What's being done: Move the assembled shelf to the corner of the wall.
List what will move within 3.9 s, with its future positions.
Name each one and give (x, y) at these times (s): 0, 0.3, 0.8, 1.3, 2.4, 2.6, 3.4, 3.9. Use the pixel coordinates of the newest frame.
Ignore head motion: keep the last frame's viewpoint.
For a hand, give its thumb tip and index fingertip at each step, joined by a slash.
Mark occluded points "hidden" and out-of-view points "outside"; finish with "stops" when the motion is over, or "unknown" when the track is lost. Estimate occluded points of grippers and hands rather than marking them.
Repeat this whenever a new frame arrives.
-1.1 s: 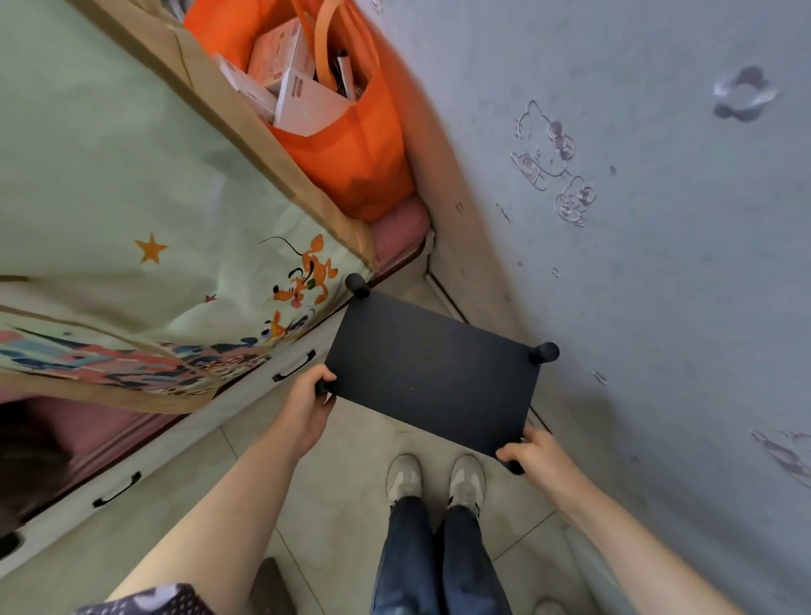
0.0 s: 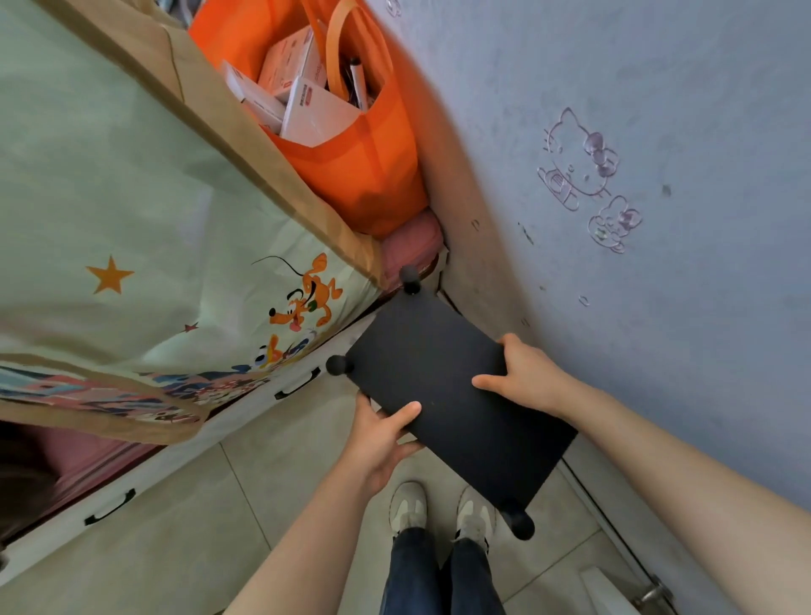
black shelf with corner posts: (452, 396) (475, 360) (474, 340) (483, 344) (479, 329) stops
left hand: (420, 407)/(382, 374) (443, 362)/(407, 332) (434, 341)/(397, 318) (457, 306)/(413, 231) (448, 262)/(429, 227) (448, 261)/(426, 224) (408, 333)/(378, 307) (420, 347)/(393, 322)
right hand: (472, 379)/(493, 350) (499, 347)/(529, 325) (521, 345)/(526, 306) (547, 391)/(544, 411) (544, 388)/(542, 377) (542, 390)/(540, 379) (575, 365)/(561, 372) (577, 355)/(565, 362)

